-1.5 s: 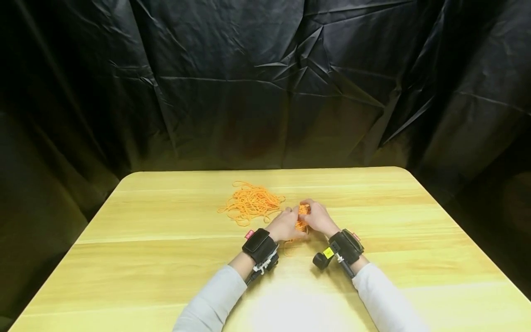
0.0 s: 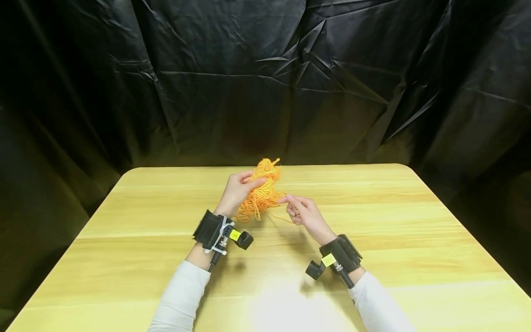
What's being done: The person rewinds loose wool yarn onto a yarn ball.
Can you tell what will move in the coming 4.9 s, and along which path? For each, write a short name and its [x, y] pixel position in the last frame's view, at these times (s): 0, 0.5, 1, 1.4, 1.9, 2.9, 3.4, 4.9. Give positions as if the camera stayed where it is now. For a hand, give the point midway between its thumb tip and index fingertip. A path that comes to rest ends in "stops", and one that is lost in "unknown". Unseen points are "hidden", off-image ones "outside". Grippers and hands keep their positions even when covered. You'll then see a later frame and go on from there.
orange yarn ball: [264, 184] [266, 175] [274, 208] [272, 212] [262, 191] [276, 210] [268, 209] [235, 175]
pile of loose orange yarn: [252, 206] [252, 206] [252, 206] [252, 206] [252, 206] [252, 206] [252, 206] [281, 209]
left hand: [259, 179] [259, 171] [268, 203] [263, 210] [251, 183] [268, 205] [264, 205] [225, 172]
right hand: [277, 199] [268, 210] [272, 211] [266, 191] [271, 194] [272, 209] [268, 192] [281, 199]

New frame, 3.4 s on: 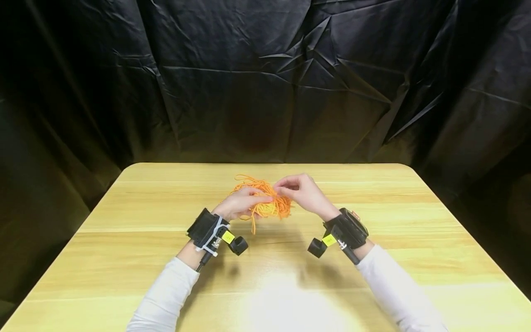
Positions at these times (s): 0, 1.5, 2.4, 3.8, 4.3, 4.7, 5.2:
orange yarn ball: [270, 207] [237, 173] [246, 169] [278, 204] [272, 196] [267, 179] [277, 189]
pile of loose orange yarn: [258, 189] [283, 207] [316, 227] stops
left hand: [266, 202] [227, 169] [236, 164] [273, 196] [266, 189] [259, 171] [270, 181]
right hand: [270, 190] [282, 197] unknown

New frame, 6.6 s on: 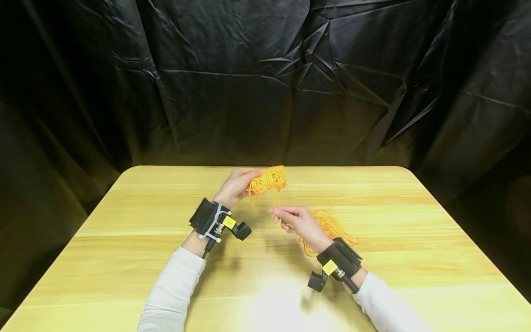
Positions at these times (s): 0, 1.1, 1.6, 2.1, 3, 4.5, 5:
orange yarn ball: [267, 181] [272, 201] [268, 185] [275, 195] [270, 193] [274, 203] [267, 191]
left hand: [258, 174] [267, 192] [258, 178] [268, 187] [263, 186] [269, 196] [257, 184]
right hand: [266, 212] [275, 188] [273, 203] [274, 211] [278, 190] [275, 187] [278, 202]

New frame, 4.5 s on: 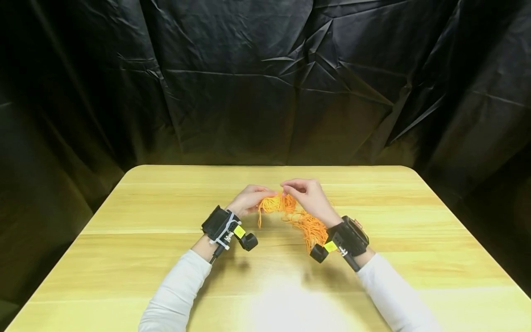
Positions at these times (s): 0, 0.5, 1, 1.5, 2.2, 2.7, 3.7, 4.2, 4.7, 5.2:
orange yarn ball: [276, 203] [269, 190] [274, 191] [281, 209] [269, 200] [270, 190] [279, 210] [268, 198] [268, 186] [277, 201]
left hand: [271, 195] [260, 184] [266, 184] [275, 200] [266, 192] [261, 184] [272, 202] [262, 191] [257, 181] [268, 194]
right hand: [277, 187] [281, 201] [273, 220] [281, 202] [271, 194] [270, 216] [276, 191] [272, 191] [271, 211] [275, 211]

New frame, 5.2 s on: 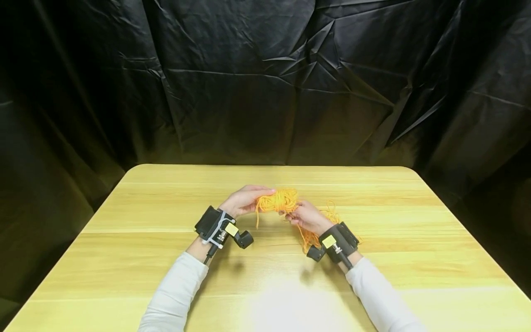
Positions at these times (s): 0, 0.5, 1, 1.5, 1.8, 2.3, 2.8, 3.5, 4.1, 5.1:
orange yarn ball: [278, 201] [279, 209] [273, 207] [271, 207] [270, 207] [268, 206] [272, 197] [270, 191] [265, 189] [276, 191]
left hand: [269, 194] [273, 204] [269, 200] [272, 197] [272, 199] [268, 199] [269, 192] [264, 186] [258, 185] [271, 186]
right hand: [276, 211] [274, 192] [270, 194] [271, 199] [272, 201] [278, 198] [278, 200] [257, 224] [257, 229] [278, 181]

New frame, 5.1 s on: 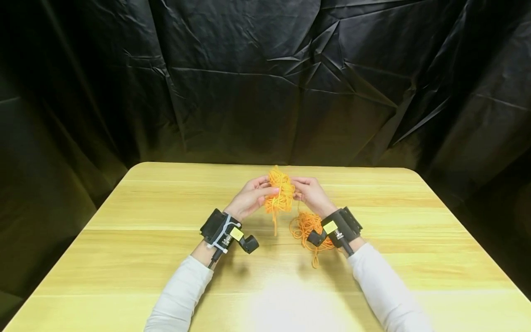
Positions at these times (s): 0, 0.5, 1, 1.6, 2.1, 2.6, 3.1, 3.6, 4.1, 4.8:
orange yarn ball: [279, 191] [272, 182] [271, 185] [282, 200] [280, 188] [276, 183] [273, 182] [276, 189] [284, 201] [272, 181]
left hand: [274, 186] [264, 177] [265, 180] [277, 195] [274, 185] [269, 178] [266, 179] [270, 186] [281, 197] [267, 176]
right hand: [281, 181] [269, 206] [276, 193] [286, 163] [281, 197] [264, 212] [260, 231] [279, 182] [287, 165] [274, 207]

